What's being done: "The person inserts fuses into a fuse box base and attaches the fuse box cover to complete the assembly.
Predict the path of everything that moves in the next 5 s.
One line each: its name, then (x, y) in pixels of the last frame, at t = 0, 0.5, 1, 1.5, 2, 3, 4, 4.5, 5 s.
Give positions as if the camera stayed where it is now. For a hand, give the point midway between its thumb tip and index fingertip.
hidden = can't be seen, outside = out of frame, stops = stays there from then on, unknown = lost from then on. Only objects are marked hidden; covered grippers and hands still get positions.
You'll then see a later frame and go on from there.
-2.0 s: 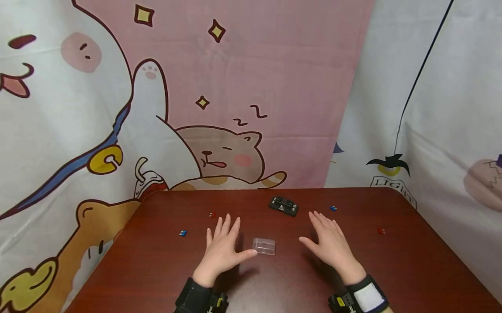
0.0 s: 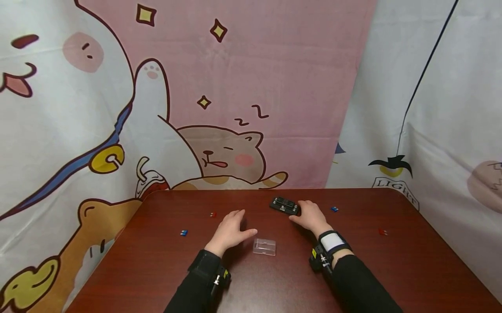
black fuse box base: (285, 206) (285, 206) (287, 206) (291, 208) (290, 213) (275, 238) (275, 266) stops
left hand: (249, 223) (252, 222) (255, 222) (258, 221) (265, 217) (262, 240) (260, 270) (260, 275) (261, 276)
right hand: (295, 212) (293, 213) (294, 214) (299, 215) (301, 221) (286, 244) (286, 272) stops

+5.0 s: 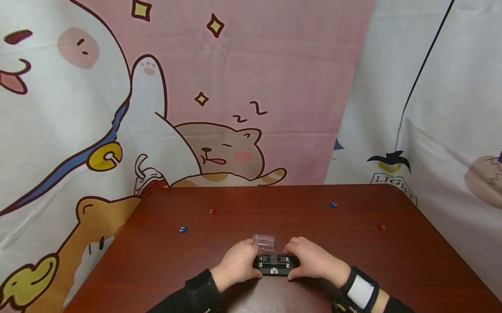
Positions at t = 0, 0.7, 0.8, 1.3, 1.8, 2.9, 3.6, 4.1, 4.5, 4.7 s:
red blade fuse: (382, 227) (382, 227) (382, 227) hidden hidden hidden hidden hidden (363, 221) (352, 221)
right hand: (285, 271) (319, 241) (326, 237) (363, 227) (384, 229) (384, 231) (388, 229) (388, 226) (370, 225) (358, 225)

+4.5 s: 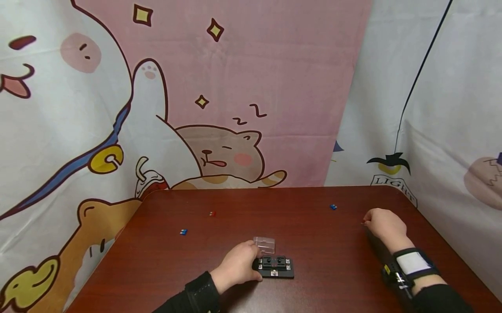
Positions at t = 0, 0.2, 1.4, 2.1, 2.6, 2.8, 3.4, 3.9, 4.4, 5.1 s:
red blade fuse: (363, 223) (352, 222) (296, 236) (281, 251) (279, 255) stops
right hand: (370, 227) (358, 227) (297, 240) (282, 255) (280, 258) stops

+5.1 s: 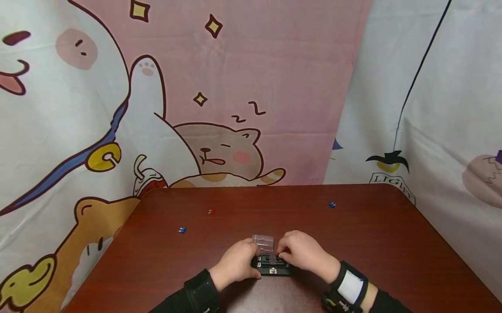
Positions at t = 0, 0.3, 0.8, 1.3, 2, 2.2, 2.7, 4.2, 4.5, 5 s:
blue blade fuse: (332, 205) (332, 205) (332, 205) (331, 205) (331, 204) (330, 204) (331, 205) hidden (330, 202) (320, 209)
right hand: (278, 257) (286, 243) (310, 225) (328, 212) (336, 208) (336, 208) (336, 208) (338, 203) (334, 204) (322, 211)

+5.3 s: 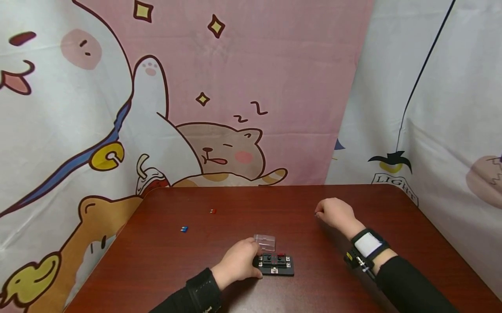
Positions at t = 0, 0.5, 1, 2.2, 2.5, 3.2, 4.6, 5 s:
blue blade fuse: (316, 215) (305, 224) (295, 234) (279, 256) (279, 258) hidden hidden hidden
right hand: (318, 216) (306, 227) (296, 236) (281, 260) stops

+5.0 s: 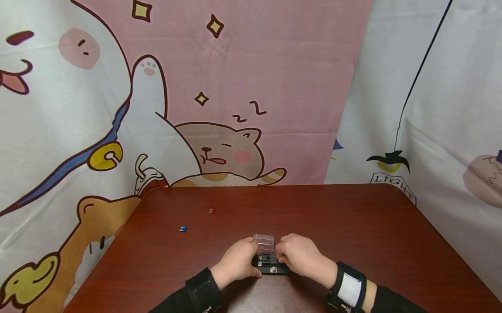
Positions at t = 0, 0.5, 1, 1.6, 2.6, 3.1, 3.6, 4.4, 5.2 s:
left hand: (259, 271) (259, 271) (259, 271) (259, 270) (260, 271) (259, 270) (260, 270) (261, 270) (244, 258)

